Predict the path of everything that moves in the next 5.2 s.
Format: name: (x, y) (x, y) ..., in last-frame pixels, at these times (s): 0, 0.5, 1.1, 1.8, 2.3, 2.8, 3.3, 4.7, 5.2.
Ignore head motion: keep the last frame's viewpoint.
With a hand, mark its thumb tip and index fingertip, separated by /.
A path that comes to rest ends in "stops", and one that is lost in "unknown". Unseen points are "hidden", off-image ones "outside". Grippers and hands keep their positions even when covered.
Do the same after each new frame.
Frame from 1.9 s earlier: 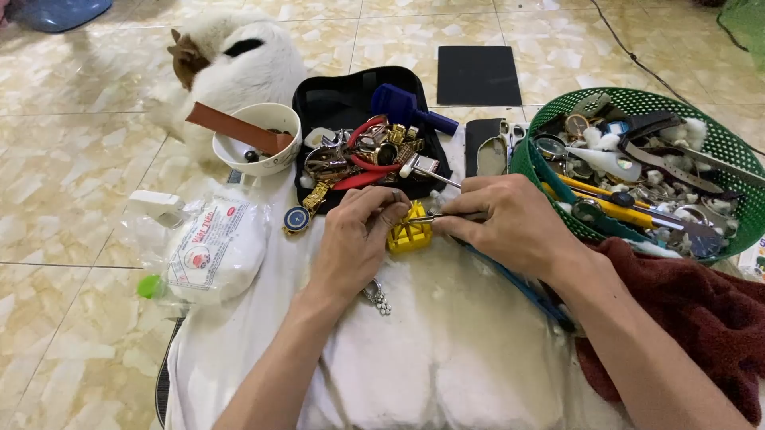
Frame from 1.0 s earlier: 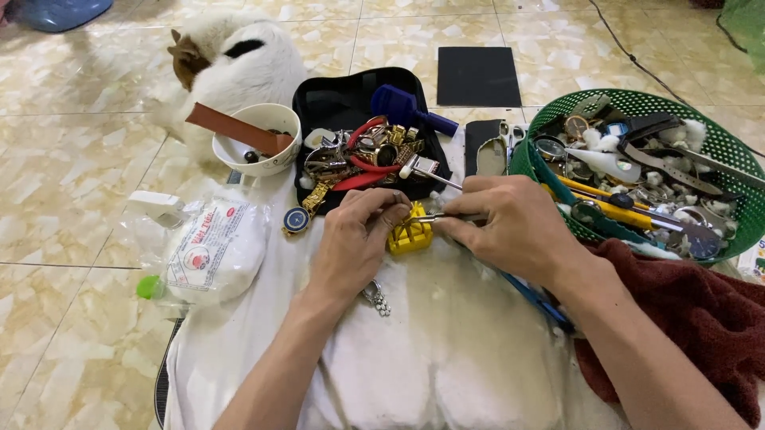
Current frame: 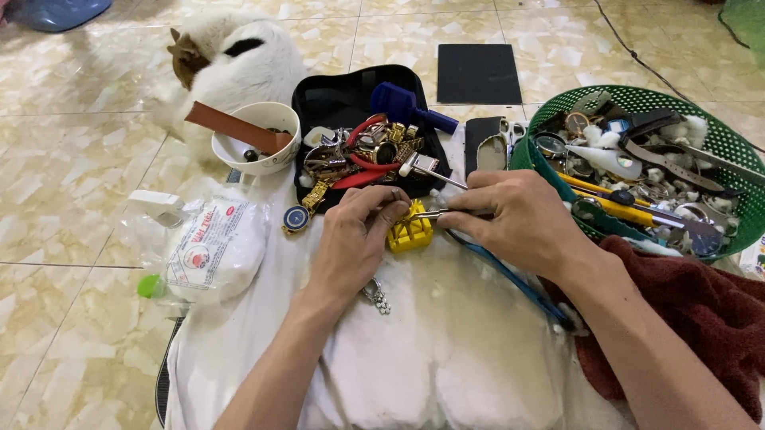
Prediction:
small watchmaker's hammer: (440, 177) (440, 177) (440, 177) (442, 179) (444, 183) (446, 170) (459, 174) (468, 150) (471, 147)
right hand: (448, 224)/(448, 205) (447, 227)/(448, 204) (450, 221)/(456, 203) (453, 207)/(452, 184) (468, 199)/(459, 184) (482, 195)/(473, 181) (503, 195)/(492, 180) (509, 182)/(492, 175) (514, 174)/(505, 157)

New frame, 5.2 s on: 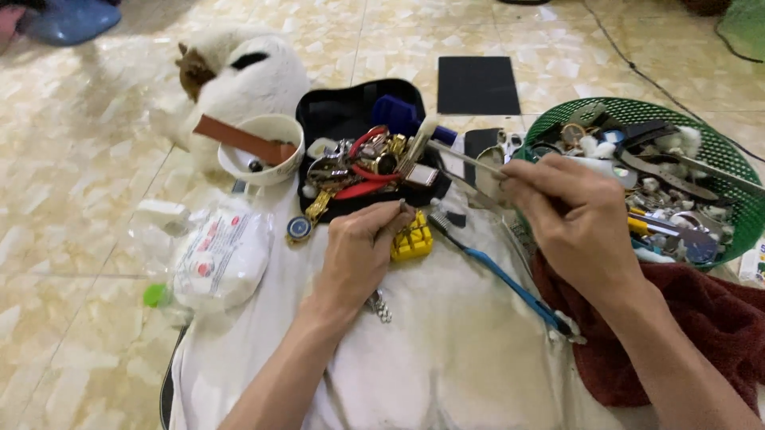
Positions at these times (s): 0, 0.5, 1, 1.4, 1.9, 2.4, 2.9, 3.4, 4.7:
small watchmaker's hammer: (469, 160) (466, 165) (448, 194) (448, 187) (461, 164) (461, 153) (443, 189) (454, 179) (445, 184)
right hand: (511, 186)/(502, 169) (510, 194)/(497, 177) (491, 209)/(480, 197) (489, 203)/(478, 190) (499, 196)/(489, 177) (504, 181)/(490, 172) (482, 203)/(470, 197) (495, 201)/(482, 191) (486, 200)/(473, 191)

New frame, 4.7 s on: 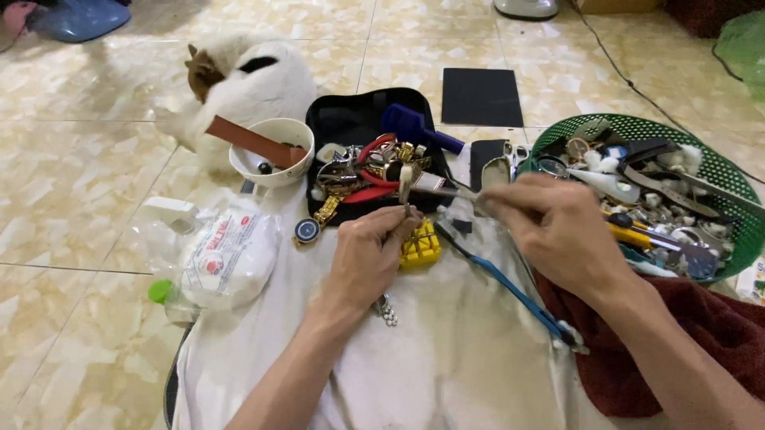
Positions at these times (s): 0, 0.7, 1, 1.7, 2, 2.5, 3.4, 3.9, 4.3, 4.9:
small watchmaker's hammer: (454, 191) (455, 199) (472, 162) (457, 189) (447, 206) (433, 199) (433, 199) (433, 199) (444, 209) (445, 187)
small metal pin punch: (408, 211) (407, 215) (409, 210) (403, 212) (399, 207) (385, 201) hidden hidden hidden hidden
short silver watch band piece: hidden hidden hidden hidden hidden hidden (394, 239) (394, 224) (387, 225) hidden
left hand: (412, 218)/(414, 208) (414, 223)/(412, 214) (411, 221)/(411, 212) (412, 221)/(412, 212) (408, 217)/(405, 212) (395, 206)/(396, 204) (388, 247)/(384, 236) (377, 229)/(377, 228) (371, 219)/(369, 220) (407, 213)/(405, 207)
right hand: (494, 208)/(481, 199) (500, 215)/(487, 204) (513, 196)/(503, 180) (491, 209)/(480, 194) (471, 229)/(460, 205) (427, 241)/(420, 229) (422, 262)/(418, 217) (412, 244)/(413, 214) (443, 219)/(442, 200) (467, 207)/(460, 193)

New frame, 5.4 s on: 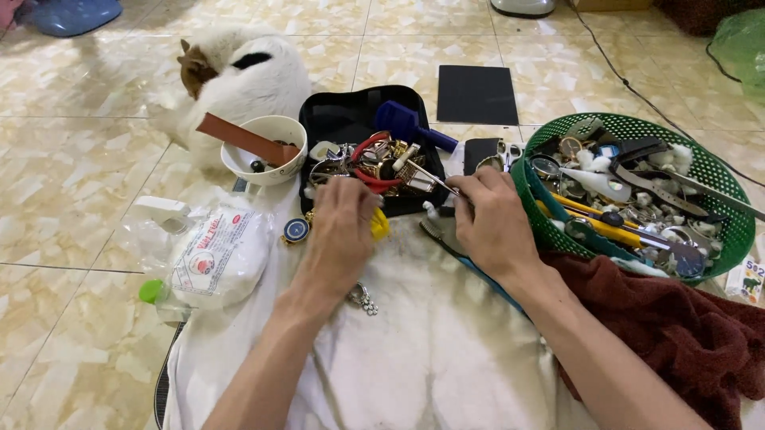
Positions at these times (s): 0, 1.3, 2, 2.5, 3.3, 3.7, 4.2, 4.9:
small watchmaker's hammer: (440, 182) (437, 176) (442, 172) (444, 172) (423, 161) (436, 183) (425, 178) (431, 181)
yellow watch band holder block: (377, 225) (366, 226) hidden hidden (358, 230) stops
metal tweezers: hidden hidden hidden hidden hidden hidden (453, 206) (400, 217)
left hand: (373, 199)/(364, 198) (356, 186)/(345, 193) (402, 227)/(400, 217) (423, 222)/(419, 192) (485, 177)/(484, 172) (578, 207)/(570, 167) (338, 185)/(338, 172) (312, 194)/(308, 190)
right hand: (456, 197)/(449, 182) (459, 199)/(455, 195) (456, 203)/(467, 193) (470, 201)/(473, 195) (464, 236)/(461, 216) (446, 242)/(450, 211) (453, 209)/(454, 189) (390, 216)/(378, 201)

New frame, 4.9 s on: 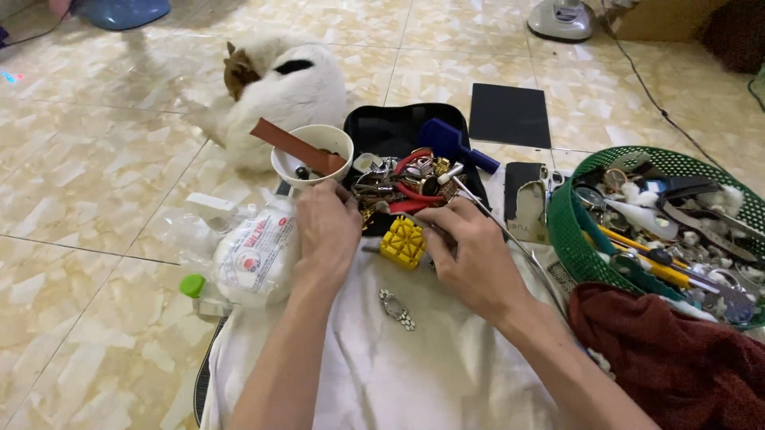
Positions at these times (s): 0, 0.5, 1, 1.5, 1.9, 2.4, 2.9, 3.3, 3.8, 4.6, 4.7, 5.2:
metal tweezers: (440, 233) (420, 216) (427, 223) (426, 228) (435, 227) (424, 231) (419, 227) (387, 227) (323, 210) (182, 248) (199, 255) (191, 242)
plastic bag of cotton wool: (256, 253) (256, 253) (256, 253) (256, 253) (256, 253) (256, 253) (256, 253) (256, 253) (256, 253) (256, 253) (256, 253) (326, 242)
small white cotton wad: hidden (368, 201) (381, 207) (382, 206) (373, 205) (388, 214) (384, 211) (348, 205) (285, 193) (118, 256) (139, 262) (135, 250)
left hand: (349, 201)/(346, 196) (362, 200)/(372, 190) (384, 216)/(387, 194) (381, 206)/(381, 199) (373, 205)/(378, 199) (393, 219)/(383, 199) (386, 225)/(386, 204) (354, 210)/(367, 207) (272, 187)/(272, 176) (225, 281)/(217, 260) (218, 280)/(213, 254) (274, 269)/(270, 258)
right hand: (430, 231)/(419, 214) (417, 224)/(416, 202) (422, 225)/(414, 208) (421, 233)/(414, 213) (434, 234)/(430, 215) (425, 239)/(420, 224) (420, 233)/(414, 220) (390, 234)/(388, 229) (328, 217)/(331, 219) (183, 256)/(184, 250) (192, 265)/(198, 256) (192, 252)/(196, 242)

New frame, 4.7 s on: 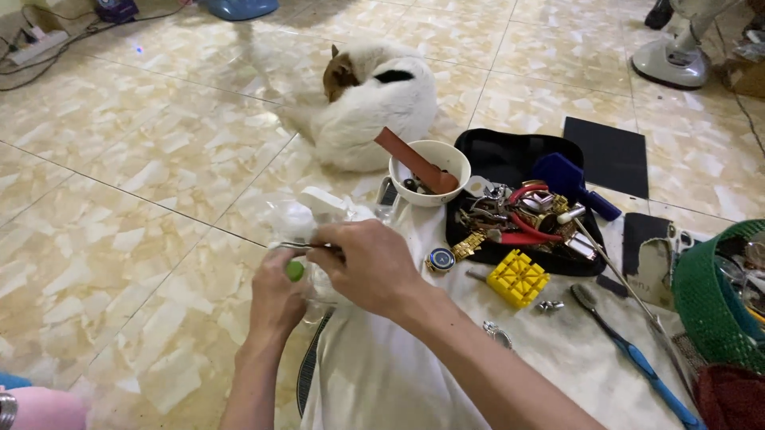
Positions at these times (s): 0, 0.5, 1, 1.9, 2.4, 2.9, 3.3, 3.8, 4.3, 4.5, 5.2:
metal tweezers: (316, 246) (310, 232) (310, 249) (322, 249) (320, 246) (313, 265) (315, 265) (317, 264) (319, 264) (313, 264) (316, 257)
plastic bag of cotton wool: (400, 236) (439, 260) (441, 272) stops
green bottle cap: (294, 270) (294, 270) (294, 270) (295, 268) (287, 256) (280, 245) (299, 245) (297, 246) (295, 248) (292, 247) (283, 264)
small white cotton wad: (275, 244) (274, 232) (281, 246) (296, 245) (298, 241) (296, 269) hidden hidden hidden (299, 269) hidden
left hand: (307, 269)/(306, 243) (362, 270)/(359, 258) (300, 295)/(291, 255) (309, 277)/(292, 259) (304, 245)/(300, 232) (269, 240)/(291, 233) (289, 239)/(312, 235) (303, 241)/(324, 237) (288, 241)/(311, 238) (285, 241)/(308, 236) (290, 269)/(286, 247)
right hand: (310, 254)/(312, 246) (311, 242)/(313, 233) (311, 255)/(316, 254) (320, 252)/(321, 250) (319, 248)/(323, 245) (319, 267)/(318, 266) (327, 278)/(332, 264) (324, 278)/(326, 263) (327, 267)/(332, 266) (324, 266)/(329, 264) (318, 257)/(329, 258)

